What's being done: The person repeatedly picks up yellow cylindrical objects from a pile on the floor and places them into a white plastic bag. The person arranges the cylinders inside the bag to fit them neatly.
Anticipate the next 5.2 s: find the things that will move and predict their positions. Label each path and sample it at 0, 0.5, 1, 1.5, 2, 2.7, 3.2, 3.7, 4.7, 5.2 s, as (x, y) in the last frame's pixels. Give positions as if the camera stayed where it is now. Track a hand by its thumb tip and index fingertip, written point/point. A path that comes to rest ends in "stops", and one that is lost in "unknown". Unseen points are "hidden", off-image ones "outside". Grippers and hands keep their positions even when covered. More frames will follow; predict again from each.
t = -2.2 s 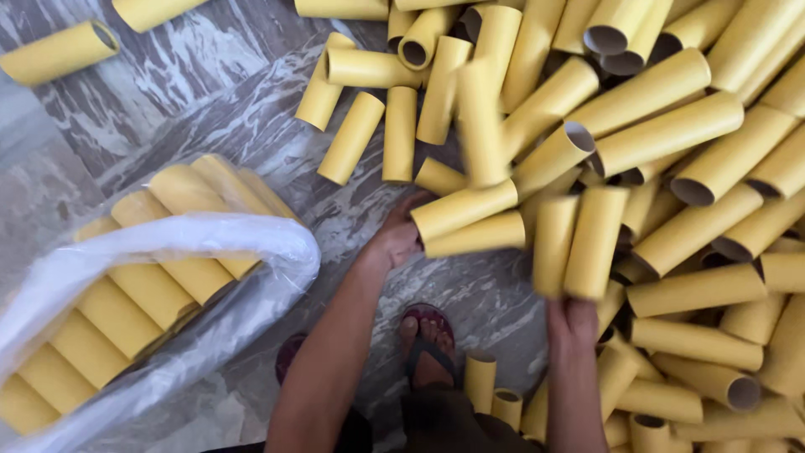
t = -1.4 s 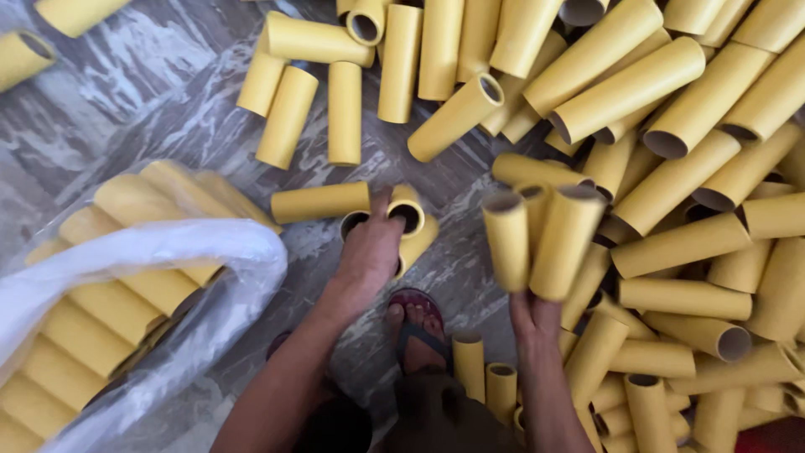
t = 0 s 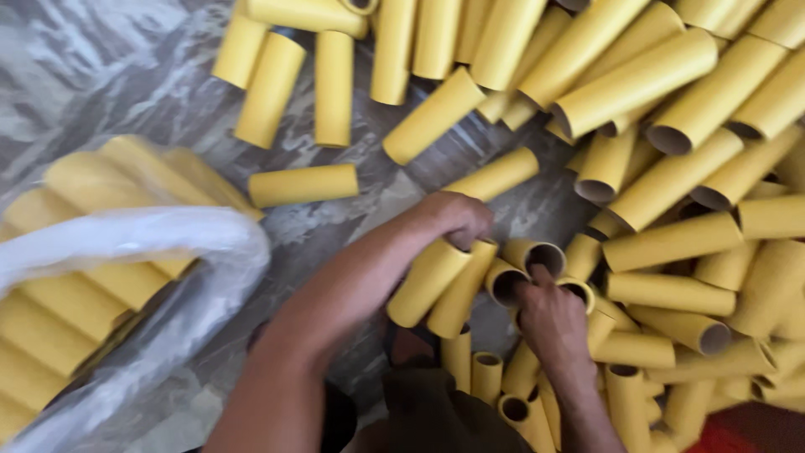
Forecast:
white plastic bag: (116, 289) (116, 289) (116, 289) (116, 289) (64, 291) (14, 306) outside (7, 327) outside outside
bunch of yellow cardboard tubes: (443, 284) (395, 244) outside outside outside outside outside outside outside outside
bunch of yellow cardboard tubes: (538, 277) (513, 260) (236, 265) outside outside outside outside outside outside outside
left hand: (460, 251)/(467, 251) (414, 273)/(413, 268) outside (30, 424)/outside outside outside outside outside outside outside
right hand: (530, 303)/(526, 305) (528, 296)/(516, 280) (366, 241)/(333, 215) (134, 370)/(61, 355) outside outside outside (16, 451)/outside outside outside

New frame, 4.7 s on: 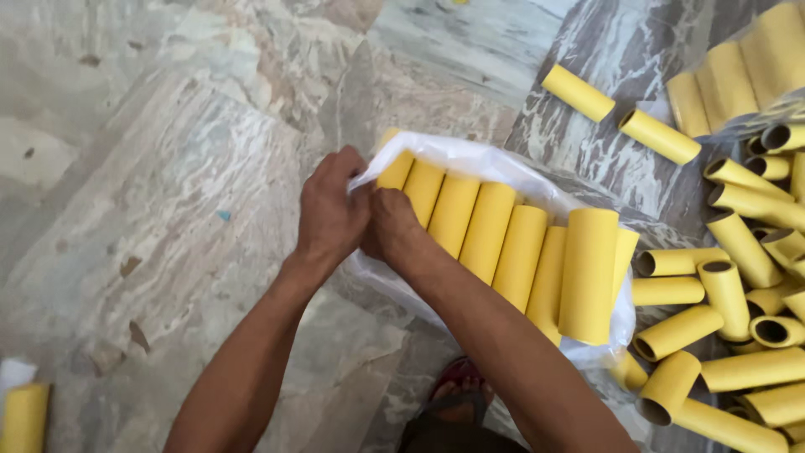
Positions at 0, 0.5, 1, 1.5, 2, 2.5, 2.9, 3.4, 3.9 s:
white plastic bag: (488, 245) (498, 246) (507, 247) (520, 256) (576, 276) (529, 255) (564, 271) (570, 245) (573, 241)
bunch of yellow cardboard tubes: (434, 205) (438, 203) (462, 218) stops
bunch of yellow cardboard tubes: (576, 277) (576, 277) (607, 273) (622, 276) (647, 300) (621, 275) (646, 299) (661, 287) (661, 287)
left hand: (362, 177)/(358, 168) (377, 166)/(370, 149) (640, 375)/(659, 307) (620, 339)/(644, 314) (641, 363)/(648, 350) (675, 346)/(681, 308) (631, 344)/(673, 311) (438, 173)/(411, 147) (365, 148)/(365, 128)
right hand: (363, 214)/(364, 209) (389, 233)/(388, 169) (674, 274)/(680, 245) (677, 262)/(690, 263) (748, 283)/(745, 282) (687, 357)/(683, 334) (699, 357)/(717, 339) (751, 356)/(700, 323) outside

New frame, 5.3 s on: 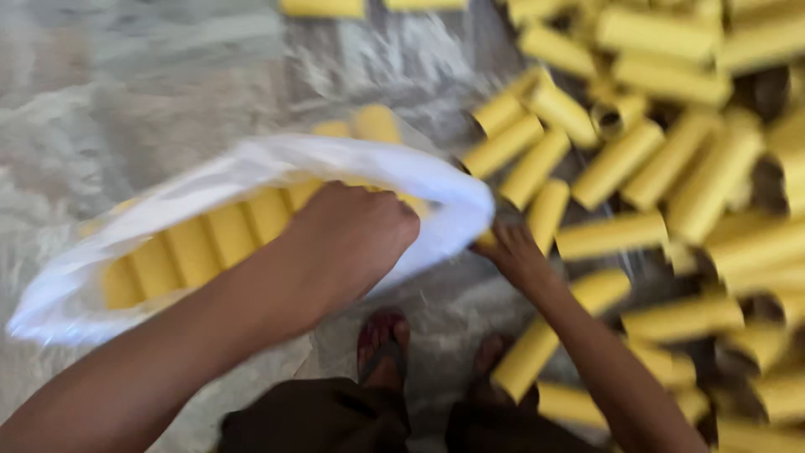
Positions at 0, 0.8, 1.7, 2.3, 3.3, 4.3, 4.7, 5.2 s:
white plastic bag: (252, 233) (252, 233) (252, 233) (252, 233) (252, 233) (252, 233) (252, 233) (273, 177)
bunch of yellow cardboard tubes: hidden (714, 165) (663, 142) (729, 311) (581, 279) (202, 196) (186, 204) (138, 247)
bunch of yellow cardboard tubes: hidden hidden (489, 97) (523, 195) (305, 291) (106, 262) (117, 256) (76, 264)
left hand: (390, 247)/(397, 235) (524, 307)/(529, 295) (482, 132)/(440, 132) (476, 205)/(488, 197) (245, 307)/(263, 275) (166, 304)/(104, 282) (181, 342)/(161, 297) (20, 282)/(20, 283)
right hand: (501, 262)/(466, 243) (628, 233)/(626, 207) (673, 184)/(670, 173) (705, 301)/(696, 288) (645, 290)/(629, 269) (262, 299)/(227, 269) (258, 266)/(194, 206) (95, 335)/(28, 292)

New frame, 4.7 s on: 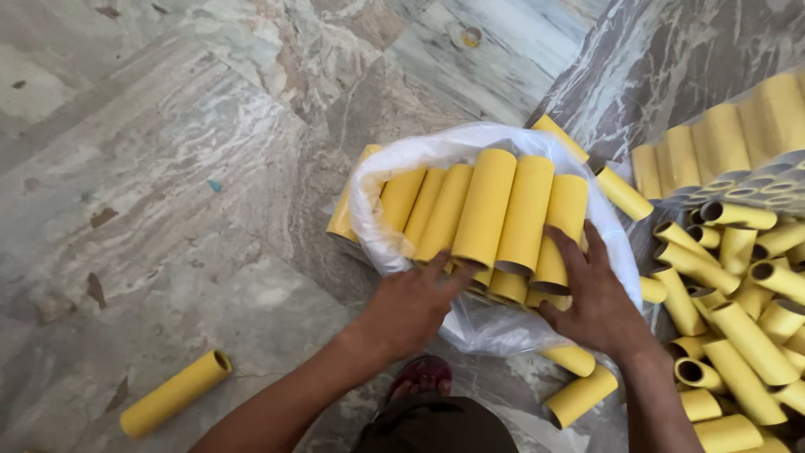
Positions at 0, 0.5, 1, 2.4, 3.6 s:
white plastic bag: (491, 239) (501, 233) (478, 232) (510, 245) (510, 245)
bunch of yellow cardboard tubes: (543, 224) (540, 233) (524, 236) (622, 269) hidden
bunch of yellow cardboard tubes: (465, 211) (454, 197) (435, 207) (501, 225) hidden
left hand: (431, 298)/(460, 259) (377, 166)/(357, 161) (384, 138)/(366, 144) (620, 307)/(642, 279) (532, 377)/(532, 377)
right hand: (548, 299)/(559, 233) (405, 245)/(408, 184) (445, 240)/(440, 196) (716, 373)/(733, 337) (599, 413)/(595, 403)

